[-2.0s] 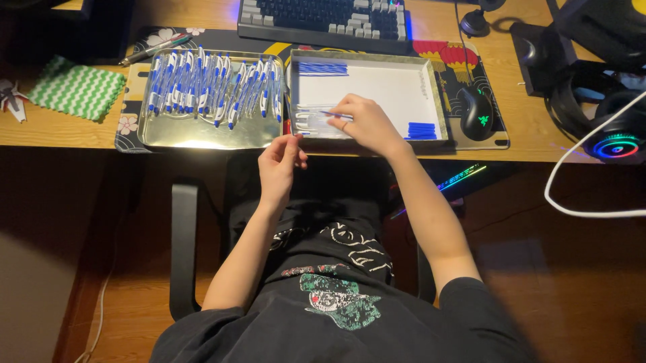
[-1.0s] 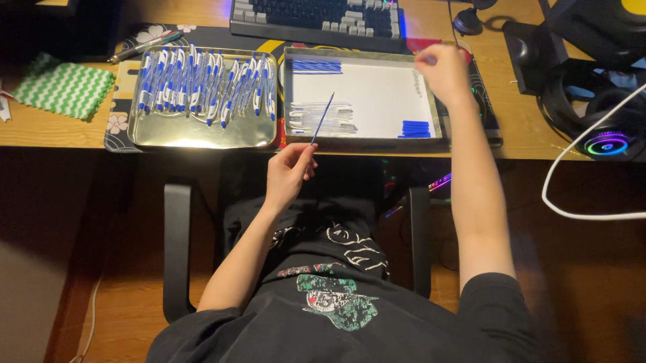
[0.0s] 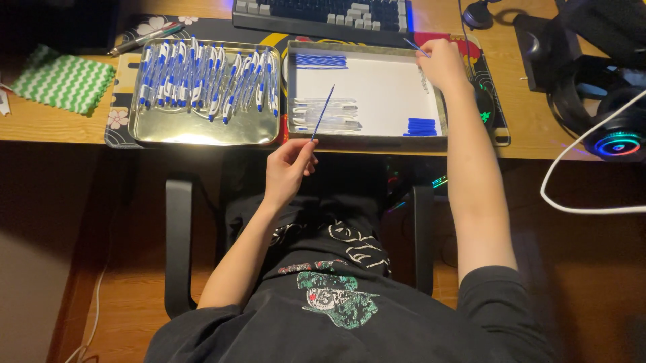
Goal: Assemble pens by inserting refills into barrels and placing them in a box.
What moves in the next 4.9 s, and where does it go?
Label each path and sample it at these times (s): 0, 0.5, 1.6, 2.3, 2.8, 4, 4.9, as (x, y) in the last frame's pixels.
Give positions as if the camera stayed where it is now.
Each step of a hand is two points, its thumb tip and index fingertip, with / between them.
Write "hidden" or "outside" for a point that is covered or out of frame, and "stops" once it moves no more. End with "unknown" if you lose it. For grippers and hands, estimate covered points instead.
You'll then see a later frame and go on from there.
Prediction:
blue ink refill: (415, 46) hidden hidden hidden (329, 72) (403, 145) (371, 146)
blue ink refill: (322, 113) (312, 110) (308, 68) (304, 63) hidden hidden hidden
clear pen with white clip: (260, 83) (260, 83) (260, 83) (260, 83) (259, 84) (352, 145) (317, 140)
blue pen plunger: hidden hidden hidden hidden hidden (310, 160) (320, 127)
left hand: (312, 144)/(317, 144) (308, 142)/(315, 143) (288, 133)/(301, 131) (286, 133)/(300, 133) (262, 107)/(256, 103) (326, 162)/(323, 151) (320, 150)/(316, 136)
right hand: (418, 58)/(417, 57) (359, 59)/(350, 63) (316, 68)/(314, 69) (309, 65)/(313, 66) (321, 75)/(318, 76) (376, 133)/(368, 129) (366, 139)/(345, 139)

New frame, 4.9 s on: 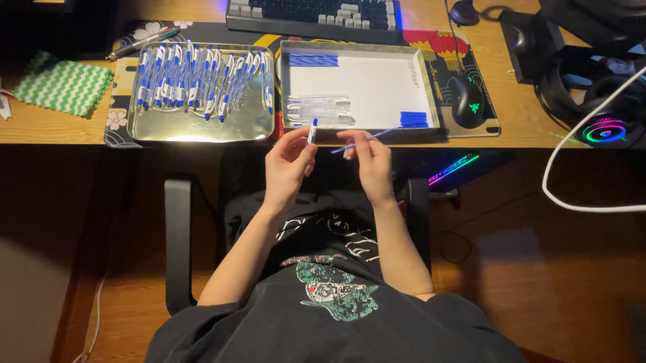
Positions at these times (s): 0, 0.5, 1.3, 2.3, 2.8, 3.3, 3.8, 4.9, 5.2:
blue ink refill: (365, 139) (349, 162) (357, 152) (372, 158) (427, 108) (431, 114) (427, 123) (445, 96) (543, 59)
clear pen with white clip: (312, 135) (314, 150) (319, 152) (330, 161) (336, 163) (339, 166) (333, 159) (396, 94) (472, 36)
blue pen plunger: (315, 122) (295, 130) (303, 140) (343, 152) (408, 103) (413, 120) hidden hidden hidden
left hand: (315, 145)/(311, 132) (305, 138)/(303, 129) (324, 150)/(319, 142) (337, 163)/(338, 156) (342, 168)/(343, 163) (342, 172)/(344, 166) (336, 164)/(338, 141) (339, 163)/(344, 160) (333, 159)/(340, 159)
right hand: (359, 132)/(340, 134) (329, 150)/(319, 145) (338, 148)/(328, 147) (339, 153)/(339, 147) (406, 109)/(408, 104) (419, 126)/(418, 121) (407, 126)/(405, 124) (403, 93)/(399, 83) (483, 39)/(478, 32)

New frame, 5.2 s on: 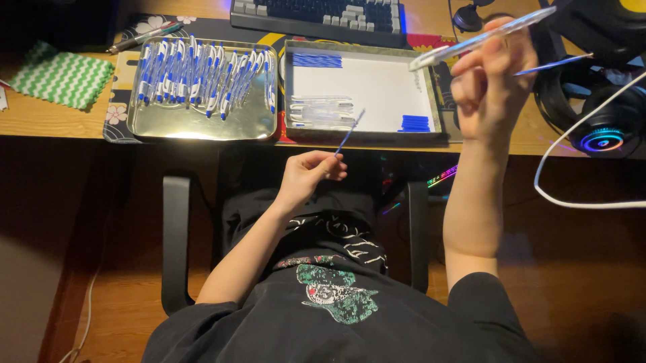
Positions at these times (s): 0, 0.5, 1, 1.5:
blue ink refill: (552, 65) (438, 70) (372, 73) hidden
clear pen with white clip: (482, 38) (363, 73) (340, 72) (338, 90)
blue ink refill: (349, 133) (303, 101) (296, 98) (297, 99)
left hand: (336, 158)/(342, 159) (302, 137)/(311, 137) (298, 133)/(305, 132) (299, 134)/(306, 133)
right hand: (494, 42)/(487, 35) (363, 98)/(370, 69) (350, 81)/(346, 77) (336, 101)/(336, 88)

